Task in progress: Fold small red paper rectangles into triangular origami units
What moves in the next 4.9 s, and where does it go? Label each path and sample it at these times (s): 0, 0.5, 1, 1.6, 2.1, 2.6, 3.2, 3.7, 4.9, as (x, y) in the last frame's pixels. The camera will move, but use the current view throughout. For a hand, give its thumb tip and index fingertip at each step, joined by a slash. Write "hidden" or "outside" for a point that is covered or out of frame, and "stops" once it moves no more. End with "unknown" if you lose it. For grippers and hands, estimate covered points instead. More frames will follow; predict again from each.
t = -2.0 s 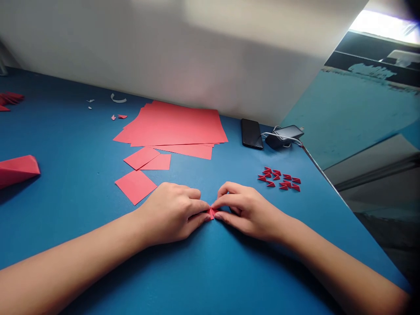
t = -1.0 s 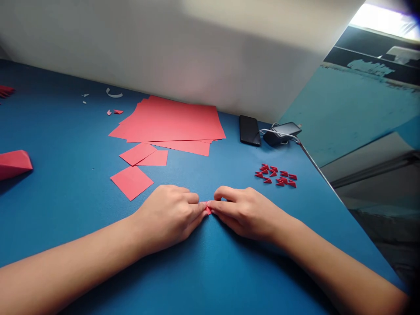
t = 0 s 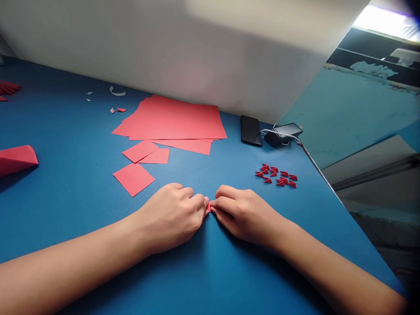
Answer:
small folded red paper piece: (209, 207) (210, 208) (212, 207) (209, 206) (209, 208) (207, 200) (208, 204) (202, 195) (209, 197)
left hand: (203, 210)/(197, 212) (207, 216)/(200, 218) (206, 208)/(201, 209) (208, 208)/(203, 208) (208, 210)/(207, 209) (210, 202)/(211, 201) (212, 204)/(205, 218) (204, 192)/(202, 210) (209, 196)/(201, 208)
right hand: (216, 208)/(218, 213) (221, 216)/(220, 218) (223, 214)/(225, 218) (214, 207)/(209, 204) (213, 211)/(211, 210) (212, 199)/(211, 206) (211, 202)/(210, 209) (204, 194)/(202, 197) (206, 203)/(206, 188)

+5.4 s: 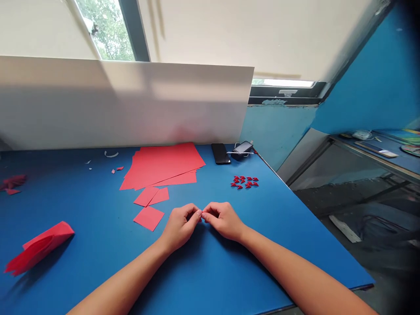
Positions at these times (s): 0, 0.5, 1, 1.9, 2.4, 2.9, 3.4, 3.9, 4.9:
left hand: (201, 212)/(201, 220) (200, 212)/(200, 215) (200, 213)/(202, 216) (199, 213)/(200, 217) (200, 213)/(201, 215) (200, 212)/(202, 213) (201, 214)/(200, 207) (203, 216)/(203, 216) (202, 211)/(200, 216)
right hand: (203, 216)/(202, 220) (204, 214)/(203, 217) (205, 215)/(202, 216) (204, 214)/(202, 216) (204, 212)/(202, 214) (203, 213)/(201, 212) (205, 215)/(200, 208) (206, 210)/(204, 210) (201, 210)/(202, 213)

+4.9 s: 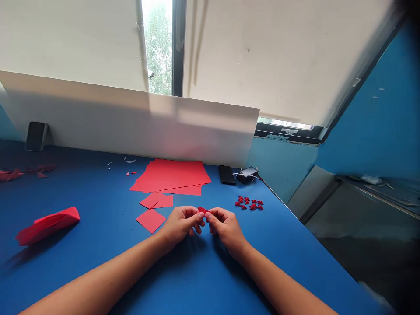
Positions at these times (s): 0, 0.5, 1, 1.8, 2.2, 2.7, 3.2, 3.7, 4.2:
small folded red paper piece: (203, 212) (202, 210) (202, 208) (206, 193) (208, 194) (207, 198) (208, 198) (208, 200) (208, 202)
left hand: (206, 213)/(202, 221) (205, 211)/(201, 219) (202, 209)/(203, 208) (207, 190)/(206, 193) (208, 191)/(207, 192) (208, 193)/(209, 198) (207, 193)/(209, 200) stops
right hand: (205, 213)/(204, 218) outside (253, 301)/(244, 281) (207, 191)/(207, 198) (205, 195)/(207, 201) (207, 192)/(207, 198) (208, 195)/(207, 200) (209, 197)/(208, 199) (209, 200)/(209, 203)

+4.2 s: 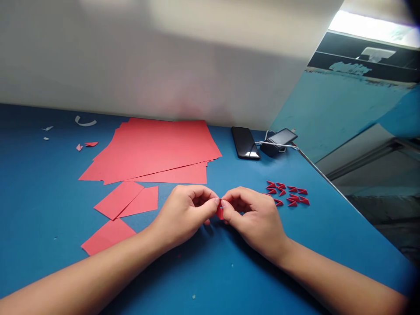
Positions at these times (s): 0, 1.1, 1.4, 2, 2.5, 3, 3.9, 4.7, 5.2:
left hand: (220, 201)/(223, 210) (220, 205)/(221, 214) (221, 204)/(221, 211) (220, 208)/(221, 218) (218, 210)/(220, 216) (220, 214)/(229, 216) (222, 206)/(223, 215) stops
right hand: (222, 205)/(222, 210) (227, 210)/(221, 213) (222, 206)/(222, 211) (225, 208)/(224, 217) (228, 210)/(224, 212) (232, 210)/(230, 216) (226, 203)/(227, 216) (224, 206)/(224, 212) (224, 207)/(224, 210)

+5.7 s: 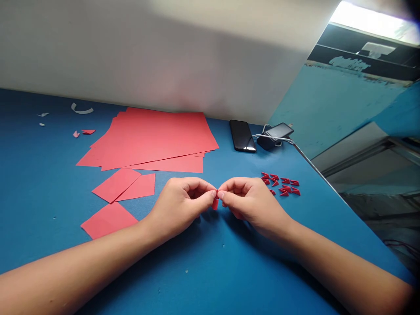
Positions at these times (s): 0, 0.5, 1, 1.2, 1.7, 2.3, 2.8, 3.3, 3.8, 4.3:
small folded red paper piece: (216, 199) (215, 205) (214, 203) (214, 205) (209, 201) (213, 196) (215, 190) (218, 190) (220, 187) (217, 184)
left hand: (216, 195)/(219, 201) (219, 193)/(220, 201) (216, 190)/(214, 202) (218, 191)/(216, 200) (214, 185)/(209, 199) (215, 184)/(211, 196) (212, 182)/(209, 192) (215, 186)/(211, 194) stops
right hand: (218, 196)/(219, 201) (217, 198)/(219, 205) (216, 199)/(216, 208) (217, 197)/(218, 208) (210, 210)/(211, 208) (216, 196)/(211, 197) (217, 193)/(212, 197) (218, 190)/(216, 194) stops

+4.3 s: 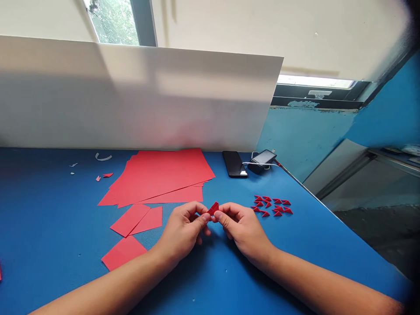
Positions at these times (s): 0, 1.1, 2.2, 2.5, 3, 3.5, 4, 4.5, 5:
small folded red paper piece: (213, 210) (213, 211) (212, 215) (212, 215) (214, 224) (216, 228) stops
left hand: (213, 212)/(210, 219) (216, 214)/(212, 224) (218, 218)/(212, 226) (219, 217)/(214, 225) (214, 217)/(215, 225) stops
right hand: (214, 213)/(213, 218) (215, 213)/(215, 222) (217, 215)/(221, 212) (216, 215)/(217, 214) (215, 216)/(214, 223) stops

